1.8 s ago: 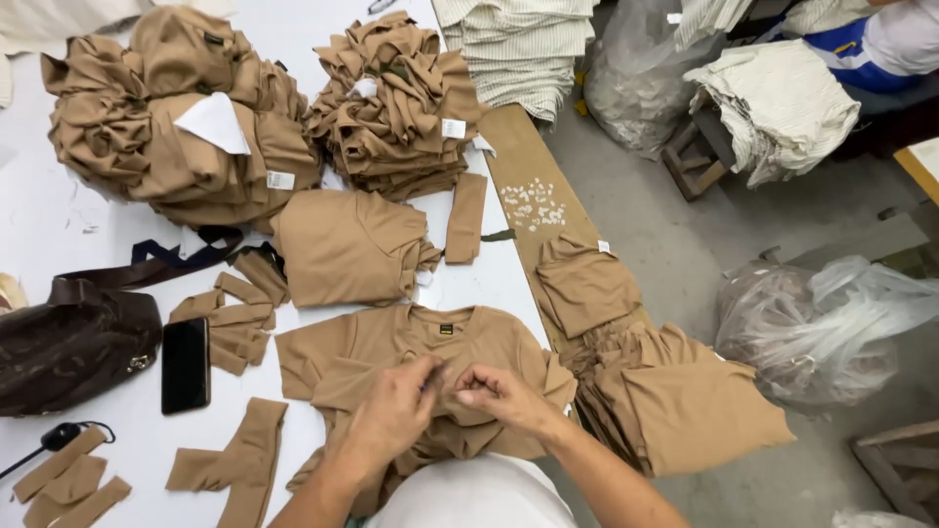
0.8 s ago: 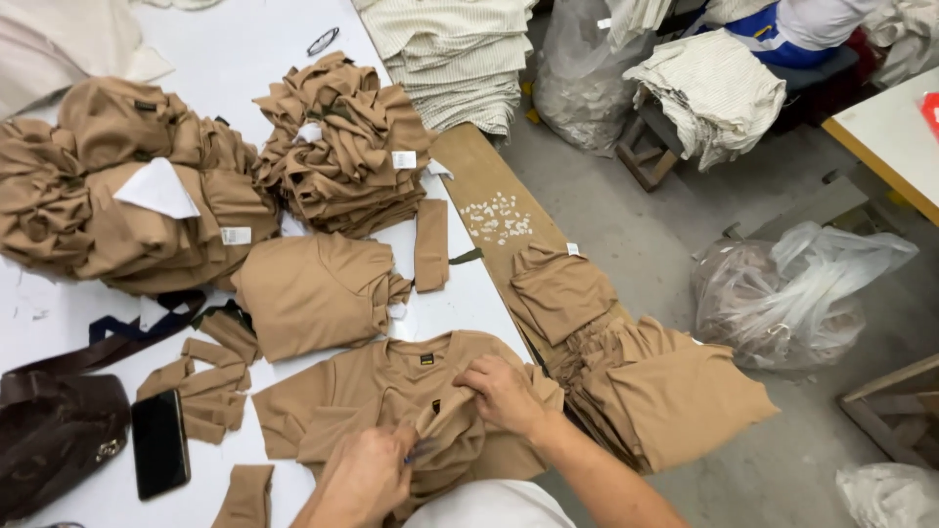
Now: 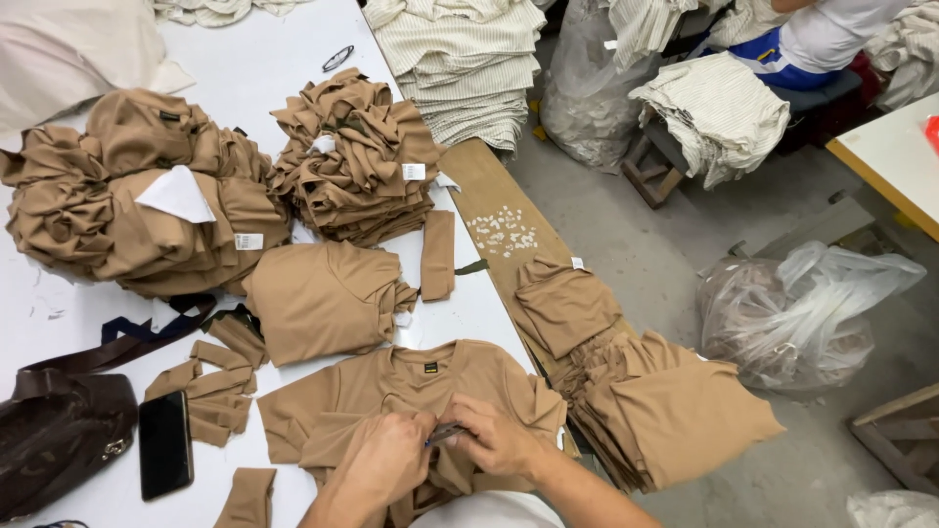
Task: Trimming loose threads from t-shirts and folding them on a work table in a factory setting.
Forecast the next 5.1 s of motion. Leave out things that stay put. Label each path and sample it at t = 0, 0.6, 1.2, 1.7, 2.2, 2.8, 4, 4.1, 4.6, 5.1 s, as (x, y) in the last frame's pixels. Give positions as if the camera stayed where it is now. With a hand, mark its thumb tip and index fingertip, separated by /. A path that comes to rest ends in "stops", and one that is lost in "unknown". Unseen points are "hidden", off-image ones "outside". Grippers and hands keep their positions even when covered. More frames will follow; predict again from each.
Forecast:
tan t-shirt: (437, 466) (427, 456) (424, 434) (425, 437) (425, 434) (423, 442) stops
thread snips: (439, 433) (400, 406) (390, 407) (374, 379) (368, 382) (368, 387) (366, 376) (368, 380) (374, 394) (333, 395)
left hand: (422, 443)/(419, 438) (410, 404)/(401, 392) (401, 402)/(397, 400) (390, 370)/(397, 376) (385, 369)/(395, 380) (387, 374)/(399, 379) (387, 360)/(395, 363) (388, 363)/(397, 366) (396, 380)/(404, 385) (356, 377)/(362, 379)
right hand: (451, 437)/(441, 431) (446, 409)/(457, 423) (439, 388)/(453, 396) (434, 400)/(438, 407) (458, 393)/(466, 397) (452, 411)/(462, 406) (456, 392)/(460, 386) (441, 405)/(446, 401) (462, 392)/(458, 383) (489, 397)/(489, 396)

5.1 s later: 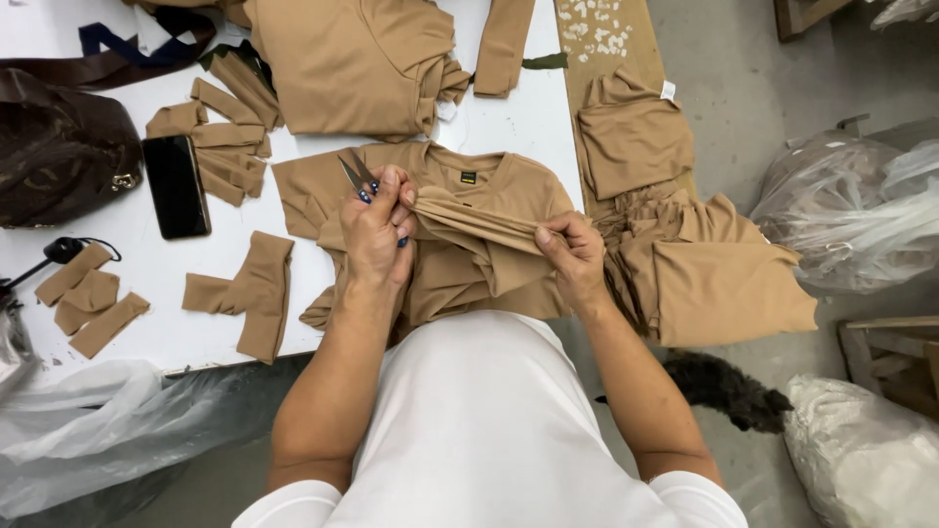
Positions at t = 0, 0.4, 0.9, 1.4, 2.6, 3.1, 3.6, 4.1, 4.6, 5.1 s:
tan t-shirt: (455, 264) (462, 271) (457, 276) (459, 267) (470, 281) (476, 278) (476, 275) (469, 259) (479, 257) (476, 257)
thread snips: (364, 185) (436, 203) (439, 226) (395, 172) (465, 239) (466, 269) (456, 258) (441, 243) (448, 234) (443, 230)
left hand: (393, 170)/(400, 174) (470, 198)/(473, 207) (420, 221)/(441, 201) (422, 159)/(439, 168) (483, 236)/(484, 247) (476, 271)/(487, 259) (465, 262)/(476, 245) (464, 241)/(461, 253) (447, 242)/(455, 233) (440, 236)/(463, 204)
right hand: (541, 230)/(541, 228) (516, 241)/(510, 222) (505, 225)/(501, 230) (513, 227)/(515, 246) (504, 233)/(502, 218) (509, 234)/(502, 210) (527, 237)/(515, 219) (547, 226)/(534, 207) (543, 243)/(535, 213) (516, 231)/(518, 233)

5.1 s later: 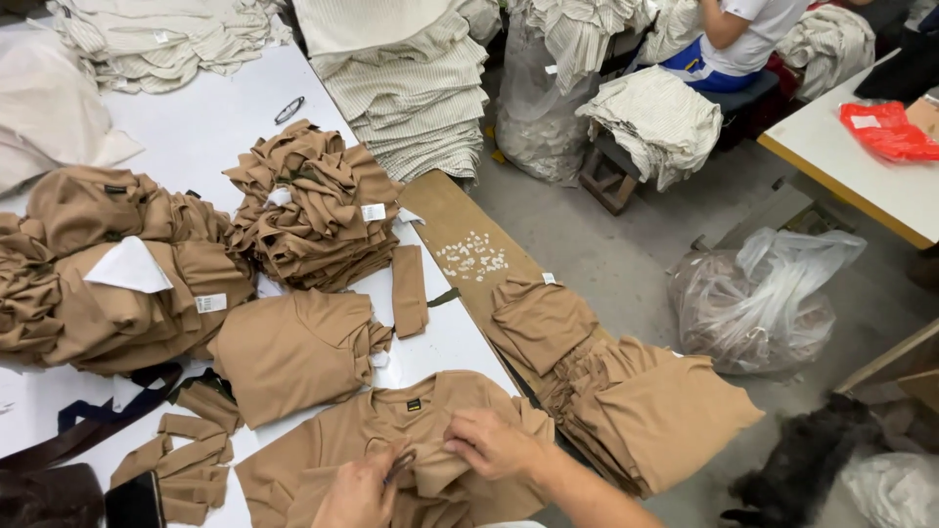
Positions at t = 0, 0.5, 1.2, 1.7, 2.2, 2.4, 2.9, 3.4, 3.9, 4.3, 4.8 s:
tan t-shirt: (428, 481) (399, 472) (418, 470) (440, 482) (424, 481) (431, 486) (436, 490) (441, 489) (429, 482) (434, 472) (429, 472)
thread snips: (396, 468) (329, 445) (335, 459) (421, 448) (396, 456) (408, 453) (416, 461) (427, 471) (405, 486) (413, 482) (360, 472)
left hand: (395, 475)/(407, 437) (335, 422)/(337, 417) (351, 430)/(371, 433) (427, 450)/(422, 423) (398, 464)/(401, 443) (411, 459)/(413, 442) (420, 464)/(425, 456) (434, 471)/(440, 463) (419, 471)/(421, 469) (426, 472)/(422, 456) (385, 454)/(395, 473)
right hand: (447, 443)/(452, 444) (421, 443)/(434, 451) (440, 429)/(416, 425) (435, 416)/(417, 399) (441, 429)/(436, 408) (426, 446)/(421, 437) (441, 434)/(429, 426) (455, 425)/(440, 420) (475, 422)/(446, 388) (472, 419)/(454, 403) (485, 437)/(461, 417)

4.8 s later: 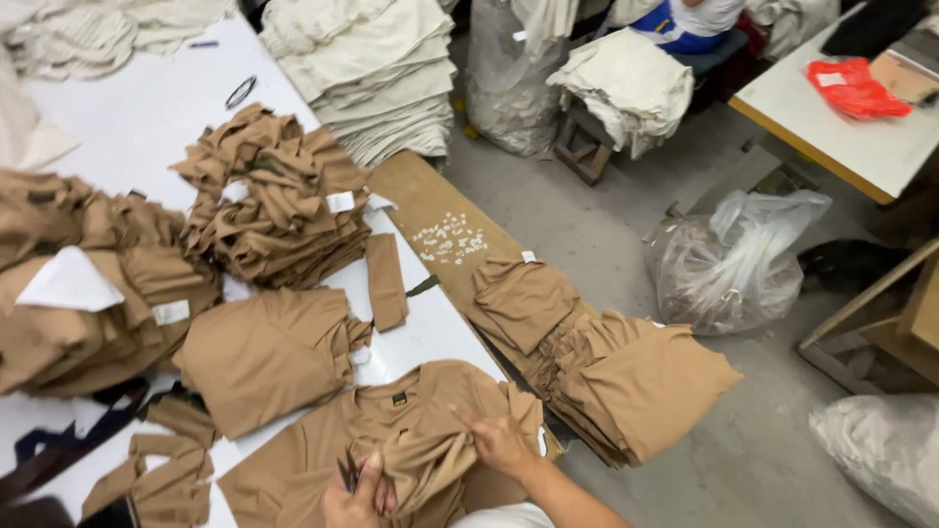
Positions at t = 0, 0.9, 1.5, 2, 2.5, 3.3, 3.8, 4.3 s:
tan t-shirt: (423, 466) (426, 508) (410, 491) (404, 482) (400, 479) (374, 502) (394, 494) (399, 499)
thread snips: (351, 475) (357, 454) (310, 437) (324, 459) (373, 431) (354, 432) (380, 471) (370, 446)
left hand: (375, 454)/(387, 472) (372, 431)/(390, 428) (336, 413)/(354, 417) (350, 437)/(369, 439) (386, 435)/(389, 399) (360, 434)/(362, 415) (384, 470)/(390, 444) (388, 442)/(400, 439)
right hand: (477, 423)/(452, 407) (416, 473)/(400, 439) (430, 439)/(415, 448) (448, 417)/(414, 408) (442, 406)/(425, 386) (413, 434)/(433, 399) (441, 454)/(449, 454) (439, 470)/(442, 462)

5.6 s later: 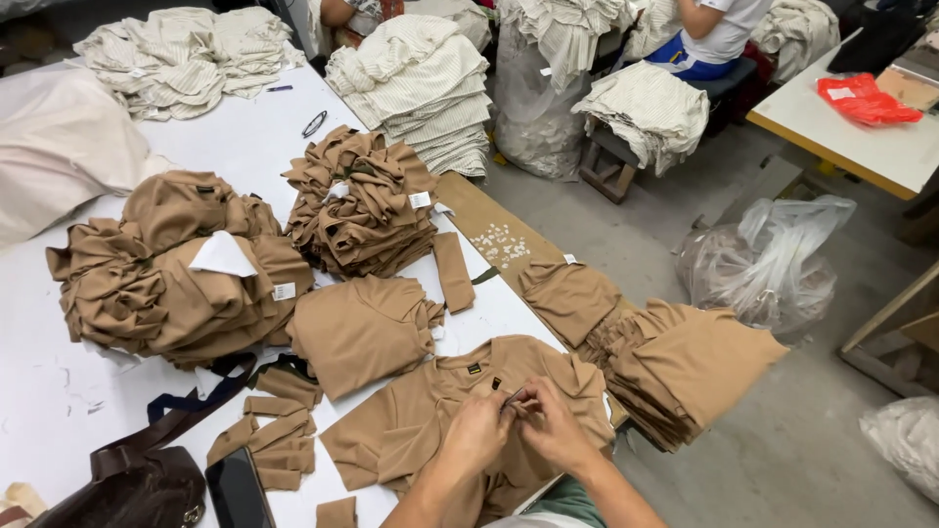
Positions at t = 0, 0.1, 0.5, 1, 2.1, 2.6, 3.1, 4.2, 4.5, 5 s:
tan t-shirt: (496, 447) (496, 446) (480, 460) (469, 449) (478, 453) (476, 451) (484, 459) (506, 449) (506, 463) (504, 450)
thread snips: (512, 400) (506, 403) (457, 402) (400, 401) (491, 413) (468, 391) (485, 409) (488, 395) (490, 402) (492, 411)
left hand: (509, 408)/(511, 407) (512, 411)/(509, 403) (437, 450)/(443, 452) (379, 405)/(384, 411) (481, 421)/(479, 427) (479, 388)/(485, 386) (495, 409)/(501, 413) (493, 399)/(492, 380) (492, 411)/(490, 390) (500, 412)/(511, 418)
right hand: (519, 418)/(514, 402) (538, 404)/(526, 401) (527, 417)/(532, 411) (538, 401)/(539, 401) (511, 398)/(514, 397) (506, 409)/(498, 389) (494, 411)/(492, 398) (520, 404)/(548, 400) (520, 413)/(520, 414) (504, 429)/(501, 411)

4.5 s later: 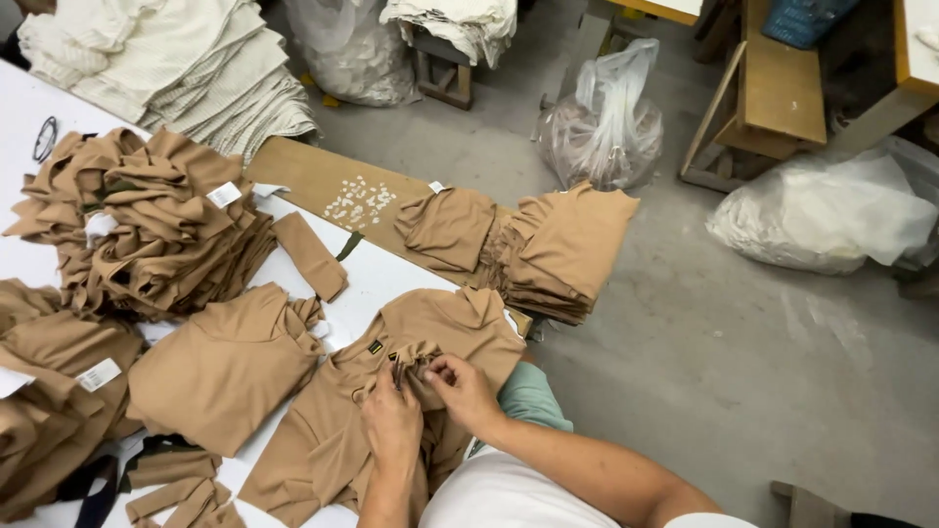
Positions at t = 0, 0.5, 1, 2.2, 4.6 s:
tan t-shirt: (433, 425) (423, 418) (419, 419) (406, 422) (425, 391)
thread snips: (396, 375) (395, 390) (389, 397) hidden hidden
left hand: (401, 383)/(391, 363) (403, 386)/(417, 386) (399, 387)/(409, 378) (368, 393)/(365, 381) (419, 346)/(401, 341)
right hand: (426, 374)/(427, 375) (417, 397)/(408, 381) (424, 389)/(413, 379) (424, 350)/(423, 353) outside

